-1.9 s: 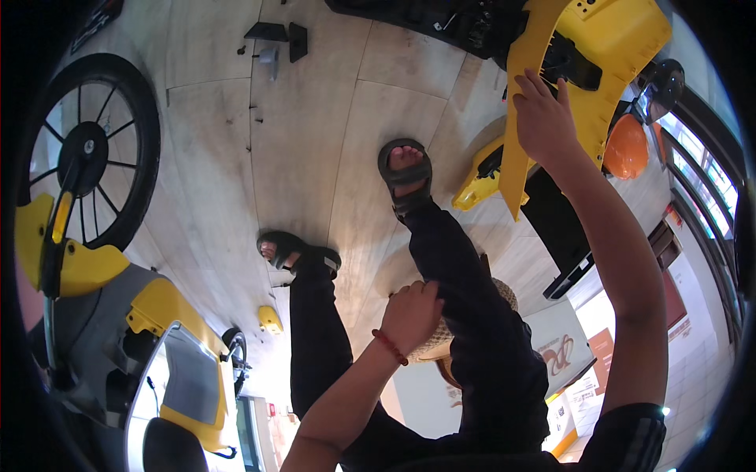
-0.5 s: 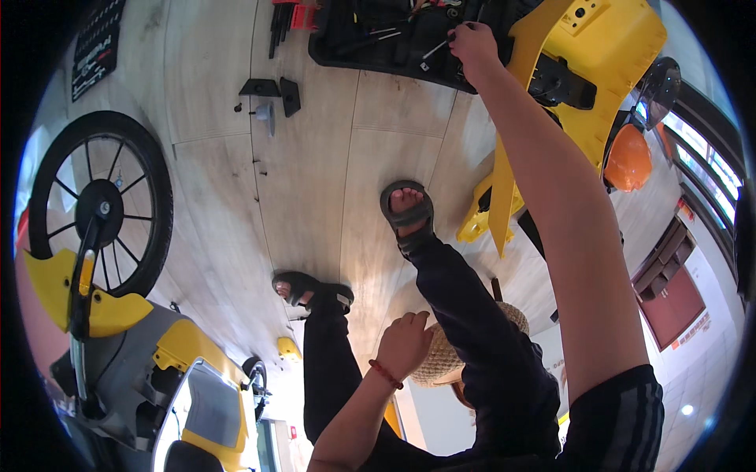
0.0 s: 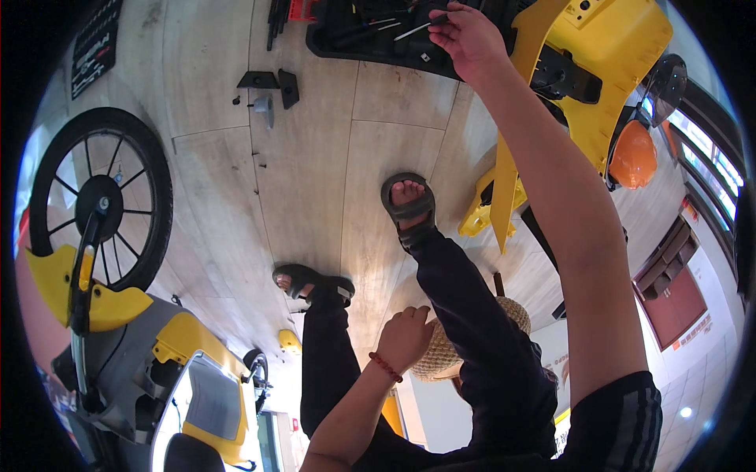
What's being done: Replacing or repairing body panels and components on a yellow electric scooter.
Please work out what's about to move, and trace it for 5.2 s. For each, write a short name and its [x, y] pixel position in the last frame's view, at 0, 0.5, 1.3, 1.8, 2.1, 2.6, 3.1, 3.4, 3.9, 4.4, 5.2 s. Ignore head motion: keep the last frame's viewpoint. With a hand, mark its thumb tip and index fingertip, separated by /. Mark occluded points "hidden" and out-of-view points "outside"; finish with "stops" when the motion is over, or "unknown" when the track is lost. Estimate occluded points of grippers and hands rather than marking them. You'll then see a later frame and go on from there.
long red-handled screwdriver: hidden outside outside outside [343, 253] [340, 300] [302, 316] [304, 327] [301, 342] [298, 341] [284, 334]
small black-handled screwdriver: [428, 24] [477, 17] hidden hidden hidden hidden hidden hidden hidden hidden hidden
left hand: [428, 326]/[425, 311] [421, 322]/[417, 308] [412, 319]/[407, 304] [401, 294]/[399, 280] [336, 297]/[318, 276] [346, 294]/[354, 286] [272, 300]/[285, 284] [255, 306]/[265, 291] [242, 317]/[246, 313] [240, 314]/[244, 315] [236, 309]/[249, 305]
right hand: [451, 13]/[444, 5] [456, 25]/[465, 26] outside [444, 79]/[441, 97] [422, 277]/[437, 277] [346, 313]/[350, 304] [338, 333]/[350, 322] [335, 346]/[351, 338] [331, 356]/[346, 347] [331, 351]/[346, 344] [316, 350]/[334, 343]

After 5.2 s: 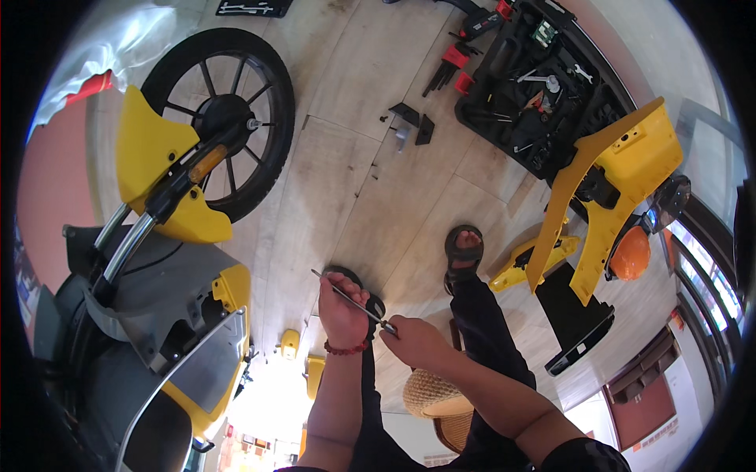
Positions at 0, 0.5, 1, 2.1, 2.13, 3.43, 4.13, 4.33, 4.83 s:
long red-handled screwdriver: [364, 310] [371, 303] [374, 305] [371, 304] [372, 305] [372, 343] [406, 430] [371, 438] [333, 457]
left hand: [321, 277]/[338, 278] [344, 279]/[364, 278] [345, 277]/[364, 280] [346, 274]/[362, 279] [345, 273]/[361, 278] [345, 324]/[360, 327] [376, 421]/[392, 418] [351, 432]/[361, 430] [310, 452]/[317, 448]
right hand: [382, 333]/[393, 333] [387, 328]/[397, 330] [386, 326]/[396, 330] [383, 328]/[393, 332] [383, 328]/[393, 332] [393, 357]/[400, 353] [433, 445]/[437, 437] [399, 453]/[402, 447] [358, 469]/[357, 460]

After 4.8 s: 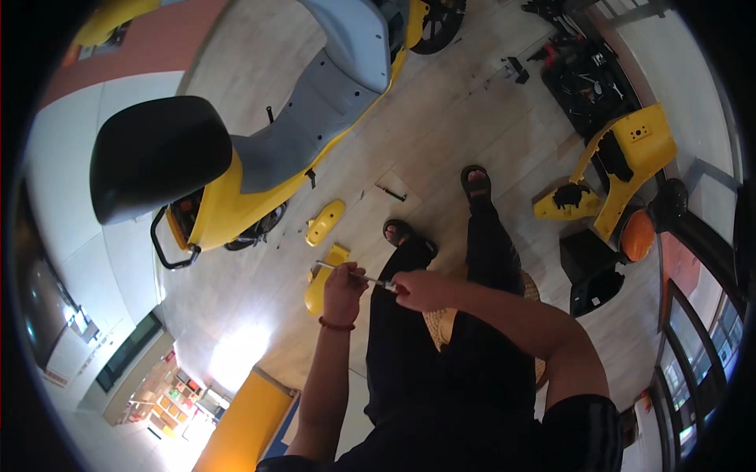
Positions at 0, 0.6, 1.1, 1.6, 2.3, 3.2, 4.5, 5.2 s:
long red-handled screwdriver: [371, 280] [450, 250] [471, 237] [457, 230] [465, 237] hidden hidden hidden
small wicker chair: [446, 324] [446, 324] [446, 324] [473, 304] [473, 316] [481, 321] [469, 313] [456, 267]
left hand: [343, 268]/[354, 266] [360, 271]/[374, 263] [346, 292]/[354, 288] [474, 279]/[469, 270] [476, 305]/[473, 277] [409, 327]/[411, 329] unknown
right hand: [397, 302]/[399, 292] [463, 259]/[465, 251] [488, 259]/[489, 255] [477, 236]/[475, 231] [481, 242]/[479, 236] [544, 279]/[542, 286] [533, 262]/[531, 267] [522, 229]/[522, 232]

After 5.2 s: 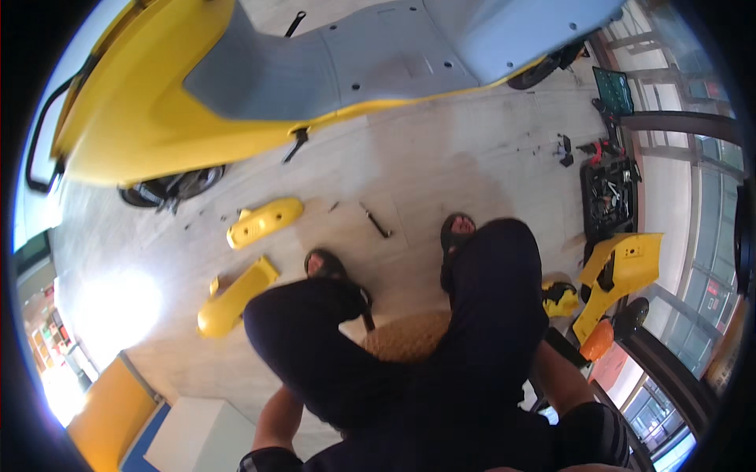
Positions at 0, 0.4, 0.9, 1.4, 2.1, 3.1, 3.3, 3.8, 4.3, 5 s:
long red-handled screwdriver: hidden [552, 233] [483, 133] [482, 144] [487, 144] [484, 141] [529, 150] [494, 81] [478, 61] [487, 85]
gray footboard cover panel: [387, 53] [387, 53] [387, 53] [387, 53] [411, 74] [399, 45] [394, 48] [396, 49] [395, 55] [367, 72]
right hand: [503, 314]/[500, 317] [537, 256]/[532, 250] [491, 169]/[488, 151] [493, 179]/[488, 161] [497, 181]/[493, 164] [497, 174]/[496, 167] [499, 161]/[499, 153] [478, 79]/[476, 63] [463, 58]/[457, 49] [459, 99]/[454, 78]

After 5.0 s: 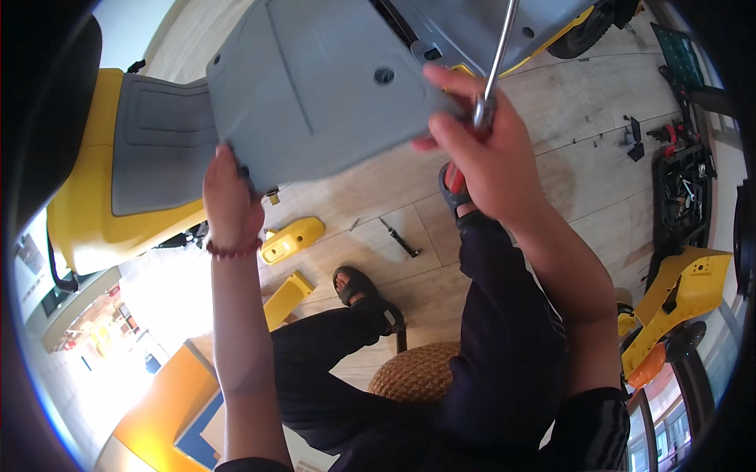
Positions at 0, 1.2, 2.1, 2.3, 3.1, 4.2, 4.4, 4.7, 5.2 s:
long red-handled screwdriver: [490, 85] [550, 193] [647, 308] [535, 347] [375, 410] [412, 407] [405, 405] [395, 401] [350, 387]
gray footboard cover panel: [325, 88] [363, 256] [388, 282] [382, 265] [470, 183] [486, 134] [485, 132] [485, 131] [484, 138]
left hand: [225, 145]/[245, 136] [307, 302]/[318, 301] [318, 286]/[336, 282] [314, 279]/[331, 274] [400, 194]/[403, 200] [439, 167]/[439, 168] [439, 168]/[437, 166] [442, 174]/[437, 165] [406, 261]/[407, 253]
right hand: [438, 123]/[429, 81] [508, 214]/[496, 202] [593, 345]/[592, 313] [500, 353]/[501, 323] [421, 395]/[424, 389] [467, 389]/[479, 388] [462, 388]/[474, 386] [453, 382]/[458, 376] [398, 384]/[401, 376]

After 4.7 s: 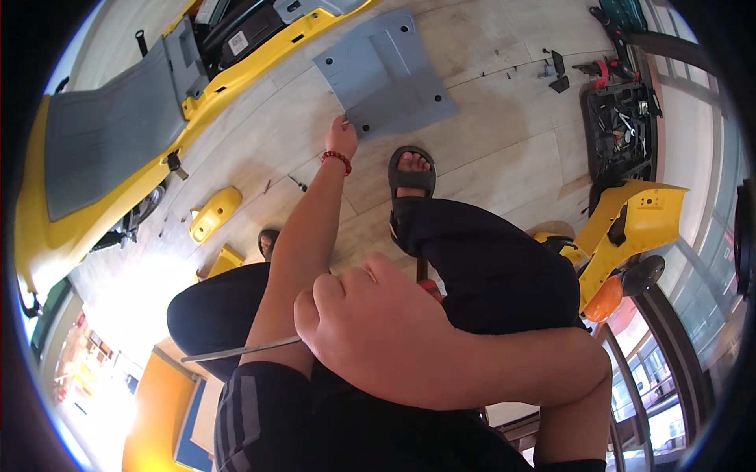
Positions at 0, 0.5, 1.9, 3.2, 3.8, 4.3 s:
long red-handled screwdriver: [281, 343] [251, 337] [227, 237] [203, 230] [206, 236] [212, 231]
left hand: [349, 124]/[345, 116] [314, 211]/[316, 204] [255, 270]/[253, 253] [254, 266]/[247, 244] [257, 269]/[254, 247] [262, 268]/[257, 251]
right hand: [342, 319]/[342, 312] [293, 329]/[293, 320] [259, 253]/[261, 238] [241, 261]/[249, 251] [249, 262]/[253, 251] [257, 263]/[259, 250]

